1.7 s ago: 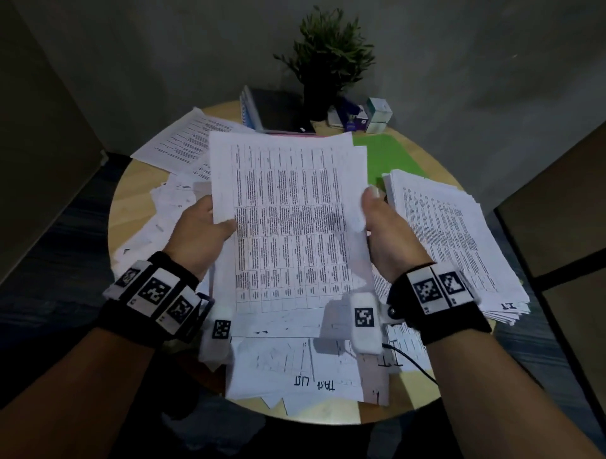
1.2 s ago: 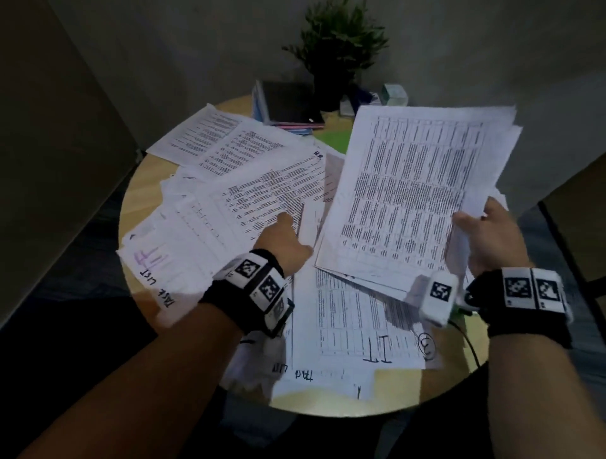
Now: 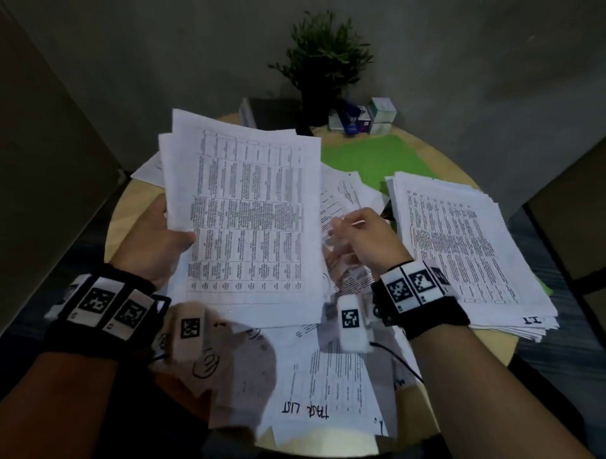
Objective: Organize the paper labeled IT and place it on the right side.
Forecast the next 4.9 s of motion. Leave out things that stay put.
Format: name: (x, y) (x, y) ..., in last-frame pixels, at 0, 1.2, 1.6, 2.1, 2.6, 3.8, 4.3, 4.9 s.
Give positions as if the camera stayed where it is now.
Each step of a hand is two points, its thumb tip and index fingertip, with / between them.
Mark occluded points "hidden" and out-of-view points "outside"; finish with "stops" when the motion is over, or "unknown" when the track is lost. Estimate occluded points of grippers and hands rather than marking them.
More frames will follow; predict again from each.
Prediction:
sheaf of printed table sheets: (246, 218) (233, 213) (242, 207) (250, 190) (249, 187) (217, 200) (239, 203) (206, 199)
printed sheet marked H.R. and blue I.T: (346, 213) (361, 194) (393, 207) (429, 97) (413, 92) (238, 321) (252, 327) (227, 317)
printed sheet with corner dot: hidden hidden hidden hidden hidden (327, 243) (357, 190) hidden
left hand: (198, 239)/(204, 199) (169, 207)/(174, 187) (180, 202)/(185, 181) (182, 194)/(188, 173) (183, 191)/(187, 169) (163, 216)/(154, 173) (179, 215)/(182, 186) (147, 209)/(144, 175)
right hand: (332, 216)/(343, 221) (379, 198)/(376, 183) (454, 198)/(450, 187) (501, 110)/(506, 103) (446, 128)/(452, 98) (316, 262)/(365, 254) (372, 194)/(360, 179) (318, 194)/(328, 213)

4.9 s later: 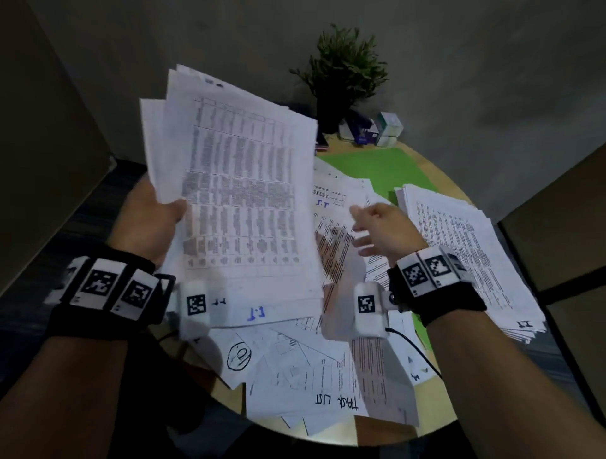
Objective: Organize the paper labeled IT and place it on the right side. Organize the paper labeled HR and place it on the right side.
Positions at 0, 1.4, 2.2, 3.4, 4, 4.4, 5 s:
sheaf of printed table sheets: (241, 197) (441, 237) (452, 252) hidden hidden hidden hidden
thick stack of printed papers: (469, 251) hidden hidden (583, 211) (592, 210) (566, 209) (550, 198)
left hand: (186, 203)/(183, 169) (394, 230)/(393, 209) (438, 249)/(406, 216) (491, 205)/(471, 169) (513, 177)/(488, 144) (493, 186)/(477, 156) (482, 167)/(460, 157)
right hand: (352, 201)/(355, 219) (490, 249)/(495, 239) (480, 253)/(494, 264) (571, 230)/(597, 200) (576, 226)/(600, 209) (564, 231)/(598, 210) (563, 215)/(572, 204)

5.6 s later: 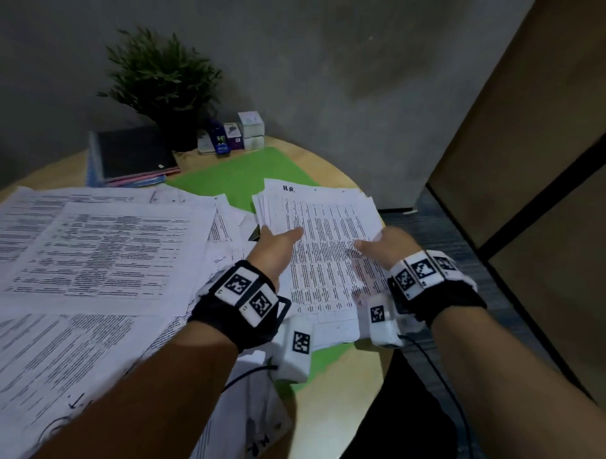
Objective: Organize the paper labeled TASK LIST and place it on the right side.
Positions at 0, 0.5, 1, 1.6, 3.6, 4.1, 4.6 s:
thick stack of printed papers: (327, 256) (302, 271) stops
printed table sheets with blank margin: (114, 256) (114, 256) (113, 252) (100, 233) outside (7, 272) (15, 269)
left hand: (298, 226)/(263, 230) (153, 213)/(153, 195) outside/(8, 276) outside outside outside outside
right hand: (355, 240)/(371, 252) (271, 225)/(288, 225) (152, 261)/(196, 233) (138, 217)/(121, 207) unknown

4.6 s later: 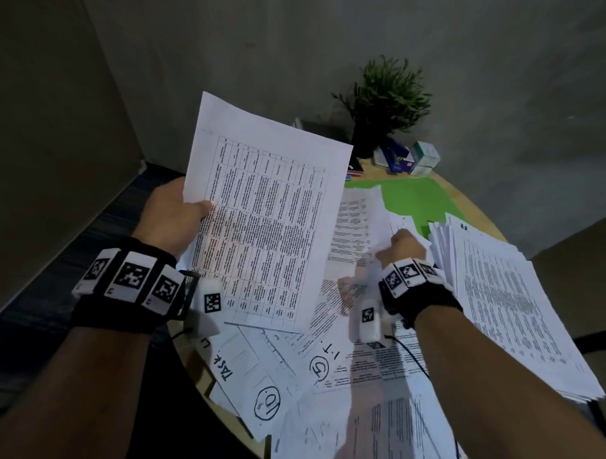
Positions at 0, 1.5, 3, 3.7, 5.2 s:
printed table sheets with blank margin: (263, 218) (285, 215) (292, 223) (277, 214) (270, 214)
sheet marked I-T with circled 5: (312, 341) (312, 341) (382, 282) hidden hidden
TASK LIST sheet with circled 10: (254, 371) (254, 371) (254, 371) (254, 371) (287, 346)
left hand: (209, 205)/(214, 183) (235, 195)/(236, 181) (242, 204)/(243, 196) (226, 201)/(229, 188) (220, 201)/(225, 185)
right hand: (383, 255)/(390, 246) (395, 230)/(398, 219) (434, 216)/(429, 212) (406, 208)/(399, 221) (351, 293)/(375, 274)

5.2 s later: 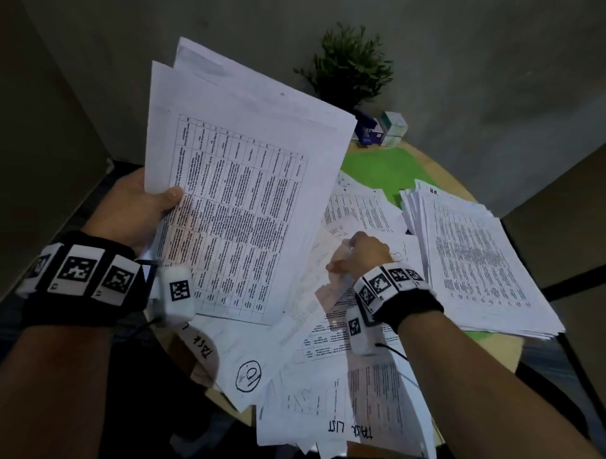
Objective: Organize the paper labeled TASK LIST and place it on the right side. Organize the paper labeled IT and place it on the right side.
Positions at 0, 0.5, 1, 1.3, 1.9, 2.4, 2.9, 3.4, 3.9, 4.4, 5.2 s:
printed table sheets with blank margin: (237, 194) (262, 186) (221, 193) (231, 167) (217, 91) (220, 106) (395, 177) (427, 201) (432, 201) hidden hidden
TASK LIST sheet with circled 10: (270, 322) (369, 242) (372, 218) (427, 203) (299, 195) (335, 186) (501, 233) (515, 257) (518, 259) (501, 264) (501, 264)
sheaf of table sheets marked IT: (327, 339) (327, 339) (327, 339) (327, 339) (327, 339) (327, 339) (327, 339) (327, 339) (327, 339) (327, 339) (345, 252)
left hand: (182, 185)/(186, 169) (197, 181)/(217, 169) (174, 194)/(177, 174) (178, 175)/(179, 145) (206, 151)/(212, 138) (253, 197)/(243, 155) (394, 232)/(393, 211) (445, 250)/(411, 219) (447, 244)/(417, 214) (317, 222)/(312, 203) (300, 236)/(298, 216)
right hand: (329, 265)/(351, 245) (394, 176)/(390, 172) (429, 160)/(426, 155) (476, 86)/(483, 82) (376, 119)/(383, 121) (376, 192)/(381, 182) (510, 230)/(518, 260) (506, 260)/(518, 265) (509, 263)/(519, 256) (394, 253)/(405, 243) (397, 171)/(407, 167)

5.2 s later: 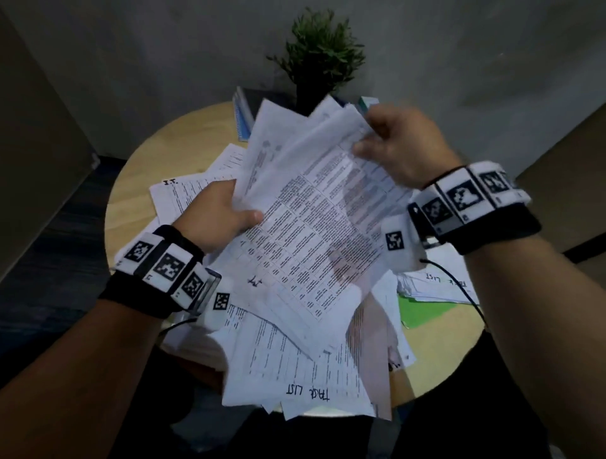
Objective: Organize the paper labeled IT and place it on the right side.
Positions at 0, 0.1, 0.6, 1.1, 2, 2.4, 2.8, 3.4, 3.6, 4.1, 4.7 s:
sheaf of table sheets marked IT: (308, 227) (293, 216) (252, 204) (264, 188) (215, 170) (209, 169) (241, 172) (248, 191) (235, 190) (242, 191) (254, 179)
printed sheet marked TASK LIST: (303, 364) (303, 364) (311, 329) (326, 312) hidden hidden hidden hidden hidden hidden hidden
printed table sheet with small scribble: hidden hidden hidden hidden (276, 313) (282, 314) (355, 178) hidden hidden hidden hidden
printed sheet marked pink IT: hidden hidden hidden hidden hidden hidden hidden (303, 326) (324, 281) (337, 270) (362, 134)
left hand: (262, 212)/(261, 194) (247, 208)/(246, 190) (199, 211)/(204, 186) (199, 190)/(207, 169) (159, 185)/(154, 171) (154, 187)/(147, 164) (182, 197)/(187, 167) (198, 194)/(200, 167) (185, 192)/(185, 161) (192, 195)/(191, 164) (200, 191)/(204, 167)
right hand: (349, 145)/(359, 142) (344, 129)/(364, 123) (334, 278)/(375, 264) (359, 244)/(370, 246) (314, 215)/(336, 240) (319, 256)/(346, 242) (351, 179)/(355, 158) (345, 170)/(342, 189) (342, 253)/(371, 262) (348, 266)/(389, 242) (348, 165)/(345, 149)

